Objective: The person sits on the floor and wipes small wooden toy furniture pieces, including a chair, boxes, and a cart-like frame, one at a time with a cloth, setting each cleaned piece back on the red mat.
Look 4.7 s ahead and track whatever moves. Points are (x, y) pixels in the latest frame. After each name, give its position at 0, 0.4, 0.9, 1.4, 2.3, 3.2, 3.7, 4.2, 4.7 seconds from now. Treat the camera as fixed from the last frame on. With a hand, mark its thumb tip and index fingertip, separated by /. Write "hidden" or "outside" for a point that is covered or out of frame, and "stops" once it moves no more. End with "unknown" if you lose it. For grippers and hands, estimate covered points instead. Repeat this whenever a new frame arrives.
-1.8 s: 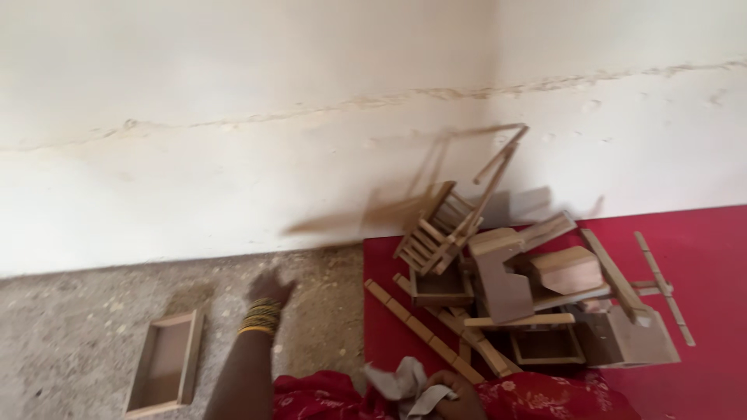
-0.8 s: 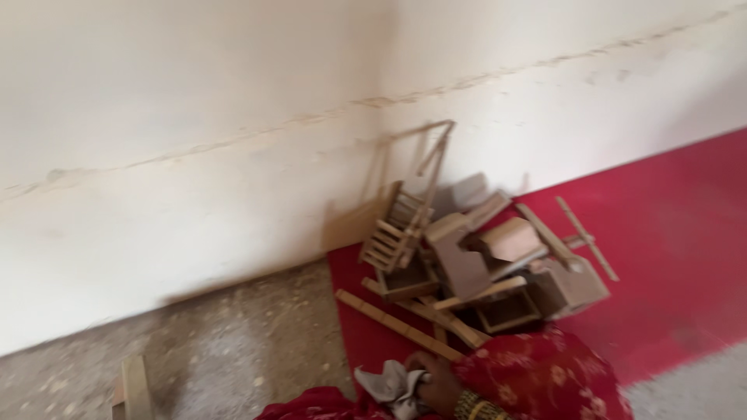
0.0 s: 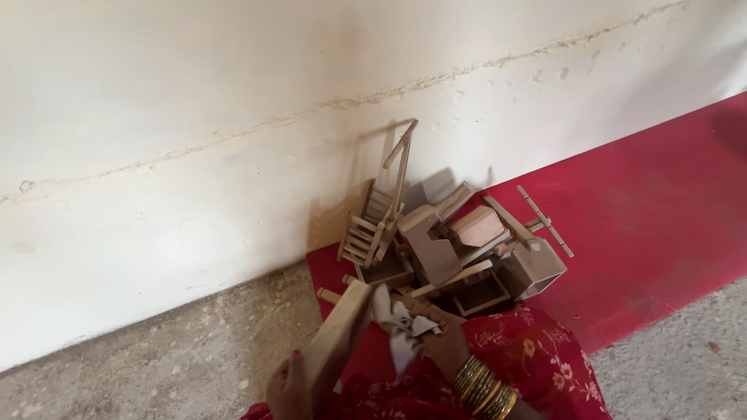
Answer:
shallow wooden tray: (336, 338) (376, 327) (370, 346) (367, 334) (373, 323) (403, 361) (420, 369) (413, 378) (414, 374)
grey-white cloth: (403, 328) (350, 337) (352, 334) (431, 325) (385, 348) (476, 324) (406, 360) (449, 372) (409, 353)
left hand: (294, 341)/(310, 347) (321, 350)/(346, 357) (322, 358)/(342, 376) (305, 358)/(312, 353) (318, 360)/(341, 348) (337, 355)/(344, 334) (363, 363)/(361, 334) (373, 372)/(370, 339) (376, 378)/(373, 344)
right hand: (409, 328)/(402, 314) (356, 358)/(346, 350) (356, 359)/(348, 324) (436, 289)/(429, 295) (360, 385)/(355, 350) (498, 284)/(464, 278) (393, 413)/(381, 381) (448, 380)/(441, 361) (397, 368)/(393, 344)

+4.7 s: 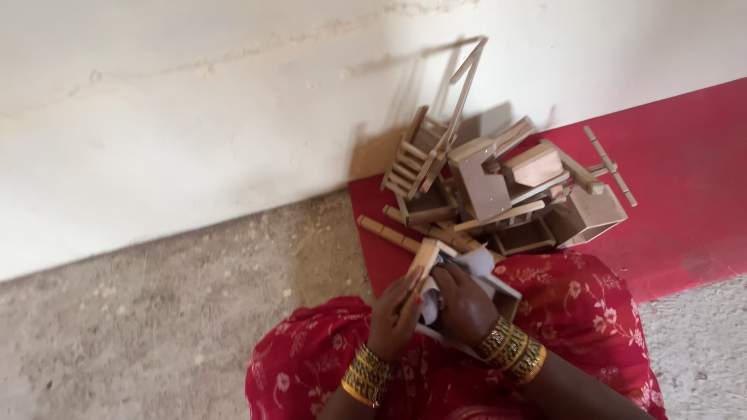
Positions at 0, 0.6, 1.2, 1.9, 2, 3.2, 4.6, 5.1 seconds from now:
shallow wooden tray: (455, 297) (429, 295) (346, 237) (373, 207) stops
grey-white cloth: (449, 280) (486, 290) (484, 270) (487, 272) (492, 269) (549, 308) (657, 219) (462, 258)
long wooden stick: hidden hidden hidden hidden hidden hidden (632, 163) (385, 260)
left hand: (417, 297)/(416, 266) (382, 276)/(374, 256) (336, 249)/(310, 266) (445, 315)/(423, 315) (445, 319)/(429, 316) (445, 320)/(428, 317) (363, 234)/(359, 224) (256, 241)/(269, 240)
right hand: (435, 292)/(435, 271) (491, 285)/(491, 268) (482, 259)/(487, 244) (482, 258)/(488, 245) (495, 253)/(498, 242) (553, 312)/(543, 284) (712, 192)/(741, 183) (454, 227)/(448, 229)

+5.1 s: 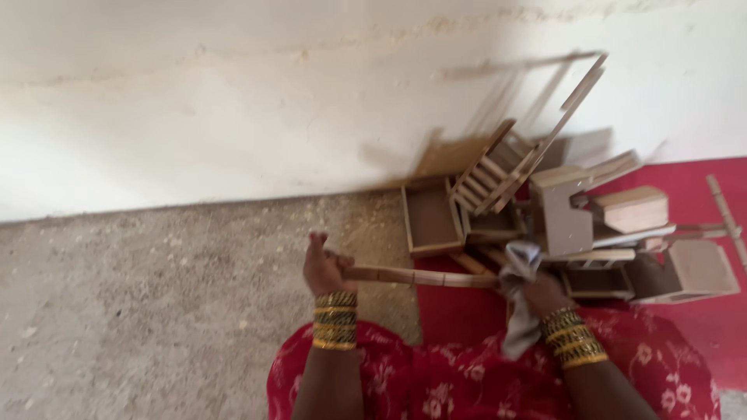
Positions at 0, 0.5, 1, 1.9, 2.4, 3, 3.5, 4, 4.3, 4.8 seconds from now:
grey-white cloth: (521, 294) (446, 281) (454, 322) (460, 268) (427, 286) (434, 287) (429, 275) (430, 291) (431, 300) (442, 304)
long wooden stick: (438, 279) (437, 284) (436, 289) (423, 277) (420, 276) (416, 275) (444, 289) (464, 293) (446, 284) (419, 271)
left hand: (315, 233)/(326, 233) (375, 234)/(384, 219) (378, 237)/(381, 224) (392, 241)/(394, 225) (392, 242)/(399, 226) (398, 245)/(398, 226) (393, 247)/(400, 229) (417, 258)/(425, 241) (425, 257)/(426, 238) (441, 252)/(441, 231)
right hand: (519, 260)/(510, 259) (373, 295)/(375, 265) (471, 322)/(471, 307) (458, 247)/(446, 254) (438, 269)/(425, 257) (413, 284)/(416, 253) (413, 298)/(414, 260) (393, 292)/(399, 265) (400, 286)/(391, 263) (397, 293)/(391, 246)

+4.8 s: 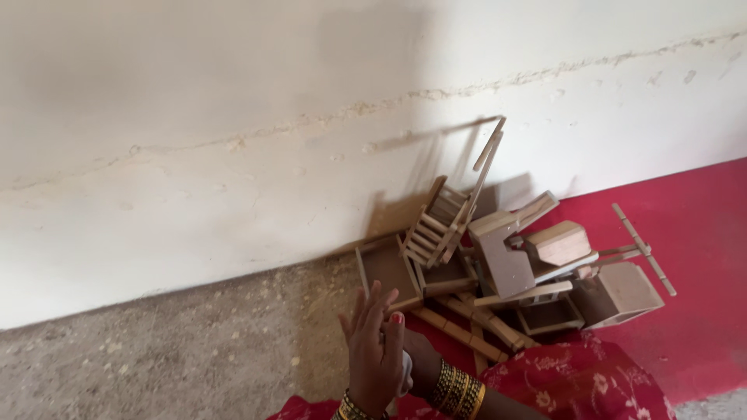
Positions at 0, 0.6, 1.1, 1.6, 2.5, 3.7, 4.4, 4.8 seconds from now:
grey-white cloth: (404, 373) (404, 358) (398, 366) (415, 351) (727, 349) (485, 403) (444, 380) (444, 379)
long wooden stick: (380, 339) (347, 327) (322, 308) (362, 305) (709, 311) (691, 328) stops
left hand: (395, 318)/(393, 295) (342, 310)/(358, 317) (341, 306)/(354, 317) (388, 307)/(394, 308) (399, 321)/(386, 315) (400, 327)/(376, 298) (470, 215)/(433, 197) (497, 174)/(478, 176)
right hand: (356, 370)/(346, 319) (378, 363)/(374, 342) (379, 376)/(367, 351) (409, 379)/(404, 370) (697, 339)/(700, 353) (495, 406)/(480, 404) (452, 394)/(446, 389) (454, 389)/(452, 387)

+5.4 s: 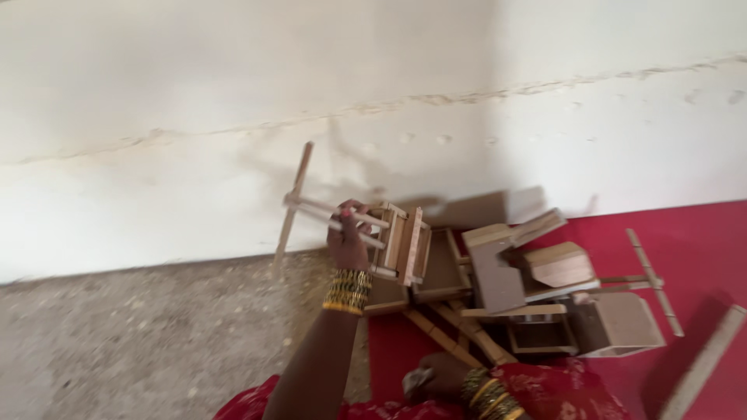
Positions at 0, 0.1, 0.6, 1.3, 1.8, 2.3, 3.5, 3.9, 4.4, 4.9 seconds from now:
grey-white cloth: (417, 380) (424, 369) (401, 314) (406, 313) (432, 364) (429, 335) (406, 343) (396, 357) (450, 331) (458, 338)
wooden toy cart with slatted sides: (398, 244) (384, 260) (379, 356) (383, 344) (368, 326) (410, 327) (421, 375) stops
left hand: (343, 198)/(358, 194) (308, 225)/(321, 214) (306, 304)/(322, 297) (292, 310)/(306, 300) (254, 314)/(274, 304) (309, 295)/(340, 302) (354, 316)/(380, 311) (360, 317)/(387, 310) (362, 312)/(390, 308) (371, 315)/(395, 311)
right hand: (401, 391)/(406, 396) (407, 365)/(404, 364) (398, 327)/(398, 303) (411, 325)/(405, 311) (427, 346)/(419, 345) (418, 366)/(425, 338) (412, 379)/(408, 351) (400, 370)/(395, 355) (457, 352)/(463, 330) (466, 372)/(474, 331)

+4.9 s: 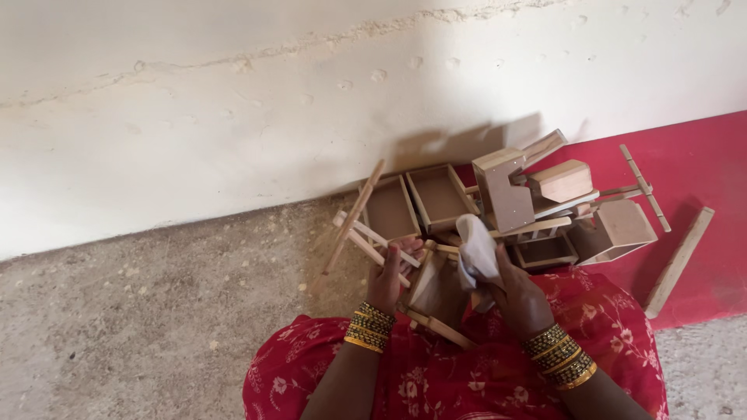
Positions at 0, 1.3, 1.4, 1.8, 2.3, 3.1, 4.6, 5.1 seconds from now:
grey-white cloth: (476, 253) (507, 268) (500, 279) (457, 324) (373, 226) (525, 303) (716, 321) hidden
wooden toy cart with slatted sides: (445, 292) (444, 290) (442, 289) (442, 283) (450, 297) (445, 294) (702, 269) (702, 269)
left hand: (392, 242)/(412, 238) (383, 241)/(404, 236) (383, 238)/(403, 234) (406, 248)/(405, 230) (426, 264)/(428, 254) (413, 272)/(415, 233) (365, 255)/(370, 251) (370, 254)/(375, 252)
right hand: (486, 282)/(491, 244) (501, 286)/(502, 275) (502, 299)/(506, 291) (465, 345)/(461, 336) (400, 259)/(393, 248) (516, 297)/(528, 273) outside (628, 290)/(656, 287)

